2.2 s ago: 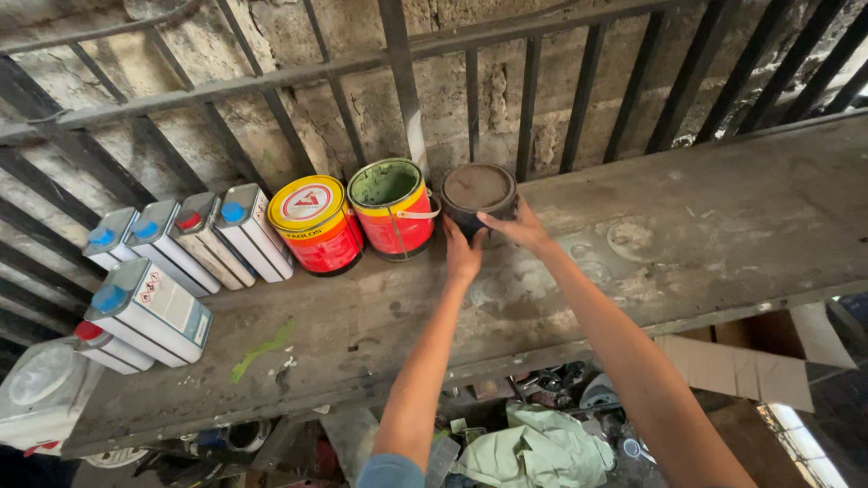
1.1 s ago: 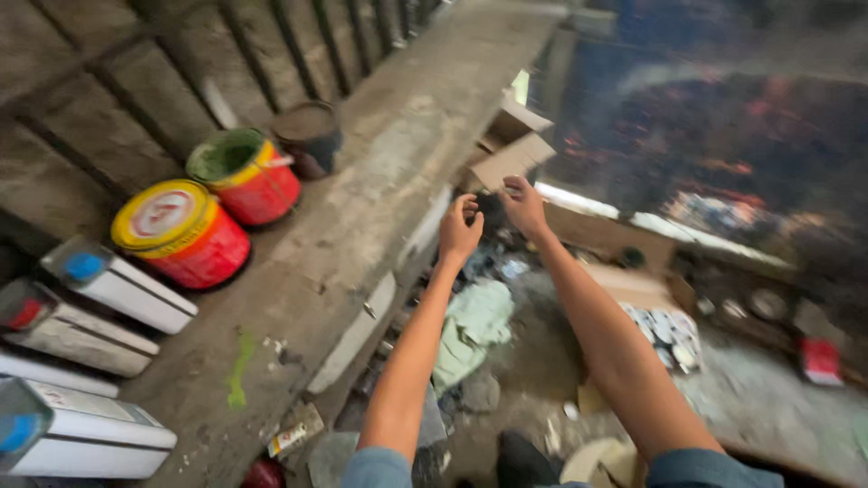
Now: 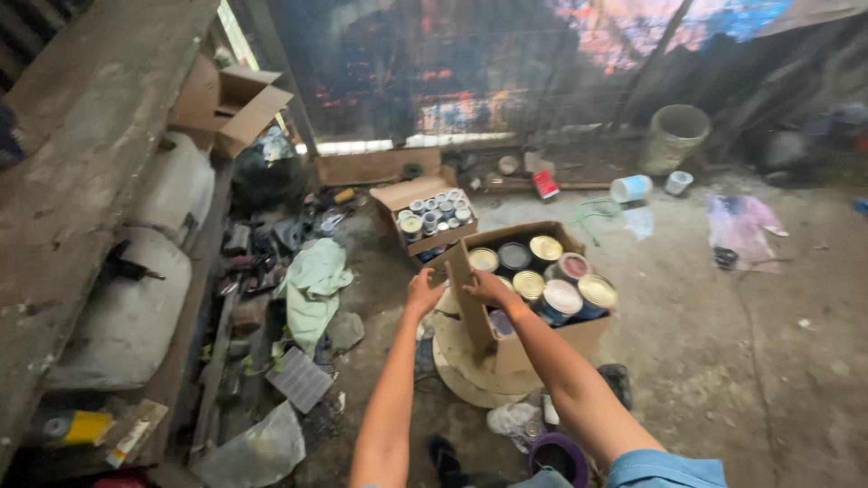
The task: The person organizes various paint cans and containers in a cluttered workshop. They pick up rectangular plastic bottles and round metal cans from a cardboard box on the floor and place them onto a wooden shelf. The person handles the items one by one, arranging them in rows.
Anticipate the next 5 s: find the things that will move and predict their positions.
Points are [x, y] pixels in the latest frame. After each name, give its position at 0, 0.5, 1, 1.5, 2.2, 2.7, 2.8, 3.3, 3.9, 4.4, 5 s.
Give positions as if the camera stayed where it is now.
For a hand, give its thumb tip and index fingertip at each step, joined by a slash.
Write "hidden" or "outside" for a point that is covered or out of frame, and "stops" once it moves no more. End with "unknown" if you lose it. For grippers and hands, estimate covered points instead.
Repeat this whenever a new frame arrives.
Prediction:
blue and white can with silver lid: [560, 301] [560, 301] [560, 301] [568, 289] [412, 230] [124, 180] [71, 183] outside outside outside outside
left hand: [448, 281]/[434, 261] [477, 360]/[461, 332] [527, 341]/[511, 318] [557, 335]/[522, 287] [401, 257]/[382, 242] [140, 199]/[114, 190] [88, 203]/[63, 195] outside outside outside [2, 337]/outside
right hand: [458, 288]/[464, 271] [498, 329]/[506, 306] [546, 314]/[568, 302] [546, 322]/[559, 294] [410, 261]/[426, 222] [161, 218]/[173, 160] [114, 222]/[131, 160] outside outside outside outside

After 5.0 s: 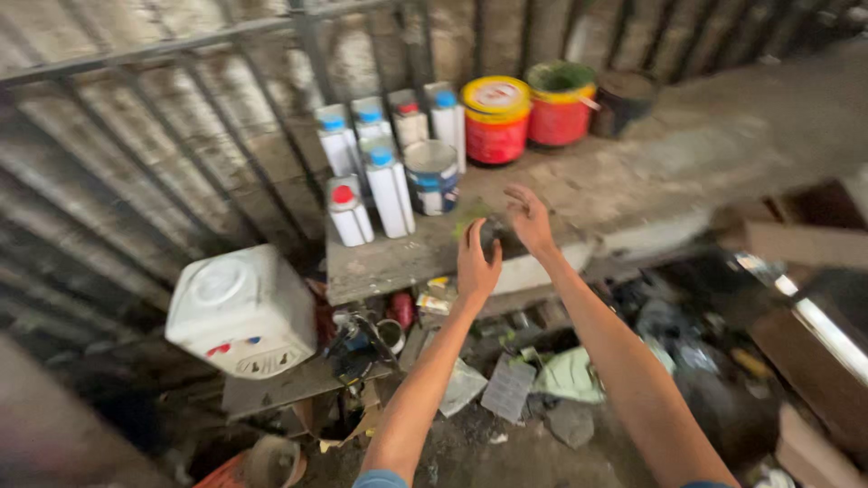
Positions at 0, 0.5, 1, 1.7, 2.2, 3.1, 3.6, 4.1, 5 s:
blue can with gold lid: outside outside outside outside outside [649, 352] [559, 233] [555, 193] [533, 191]
left hand: [497, 241]/[481, 218] [674, 425]/[680, 394] outside outside outside [631, 295]/[660, 310] [575, 264]/[529, 227] [564, 217]/[513, 198] [528, 228]/[502, 213]
right hand: [515, 209]/[510, 184] [738, 412]/[753, 396] outside outside outside [681, 338]/[671, 314] [594, 213]/[576, 212] [558, 190]/[549, 192] [524, 220]/[545, 182]

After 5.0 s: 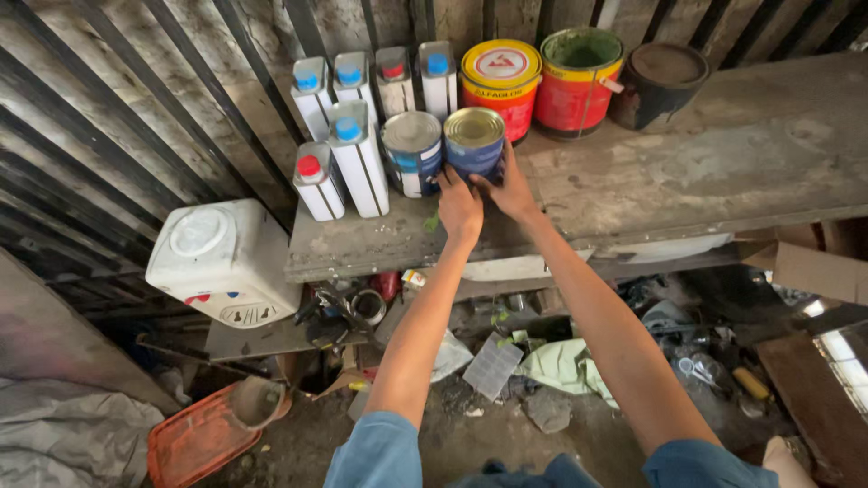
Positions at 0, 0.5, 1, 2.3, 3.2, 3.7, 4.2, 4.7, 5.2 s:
blue can with gold lid: [475, 144] [478, 150] [483, 163] stops
small paint-streaked can with red lid: hidden hidden hidden outside outside outside outside outside [623, 292]
left hand: [475, 187]/[447, 166] [482, 193]/[450, 170] [537, 260]/[534, 231] outside outside outside outside outside [594, 267]/[601, 259]
right hand: [473, 178]/[504, 136] [480, 185]/[510, 141] [554, 240]/[571, 218] outside outside outside outside outside [589, 322]/[654, 297]

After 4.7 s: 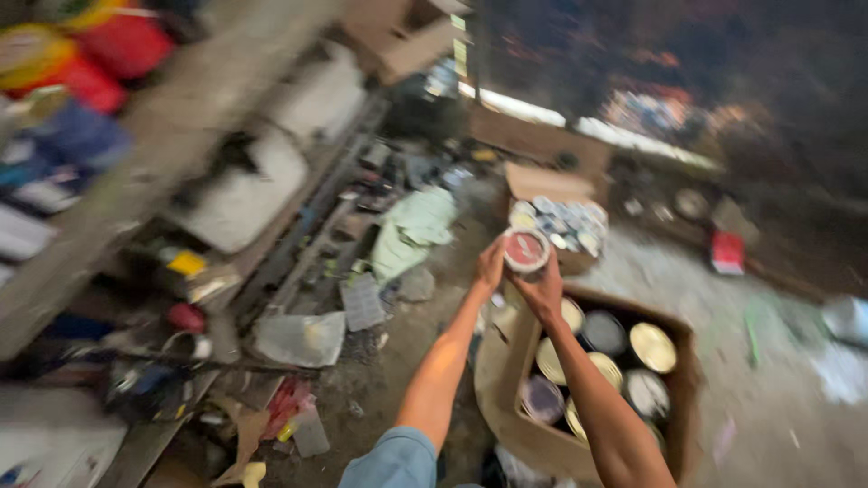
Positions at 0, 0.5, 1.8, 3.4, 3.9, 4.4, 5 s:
small paint-streaked can with red lid: [525, 253] [263, 130] [160, 118] [148, 145] hidden hidden hidden
left hand: [503, 236]/[507, 230] [234, 133]/[248, 130] [182, 113]/[147, 136] [189, 162]/[157, 166] unknown
right hand: [506, 271]/[536, 239] [253, 163]/[264, 109] [185, 134]/[177, 97] [201, 172]/[171, 142] [251, 170]/[226, 147] [351, 191]/[331, 175] [517, 263]/[497, 265]

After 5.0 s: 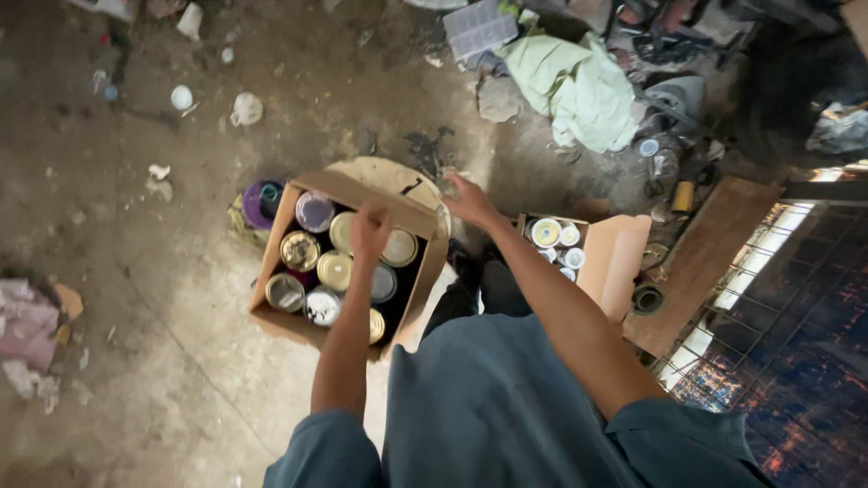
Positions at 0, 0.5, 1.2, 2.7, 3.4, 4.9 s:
olive can with gold lid: [373, 325] [373, 325] [373, 325] [363, 313] [448, 274] outside
left hand: [388, 213]/[381, 201] [360, 298]/[340, 285] [367, 256]/[364, 251] [383, 331]/[364, 278] [444, 255]/[440, 207] outside
right hand: [437, 196]/[443, 175] [388, 269]/[393, 247] [386, 255]/[401, 235] [396, 295]/[406, 282] [495, 243]/[483, 234] outside

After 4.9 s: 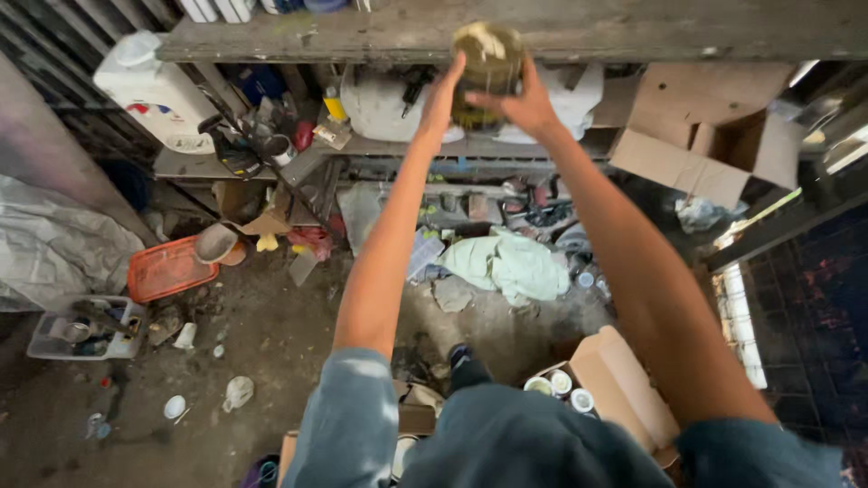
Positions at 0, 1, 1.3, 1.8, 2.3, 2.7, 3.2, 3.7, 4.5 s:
olive can with gold lid: [486, 73] [429, 17] [430, 16] [421, 7] [422, 7] [421, 11] [423, 20] outside hidden
left hand: [456, 63]/[457, 62] [407, 14]/[407, 21] [407, 13]/[404, 21] [401, 11]/[393, 11] [401, 13]/[397, 12] [400, 12]/[393, 12] [403, 23]/[399, 33] [386, 64]/[379, 54] [454, 133]/[440, 114]
right hand: [474, 98]/[508, 46] [422, 34]/outside [422, 33]/outside [415, 41]/outside [420, 41]/outside [420, 47]/[445, 1] [421, 37]/outside [446, 57]/[461, 40] [495, 123]/[506, 106]

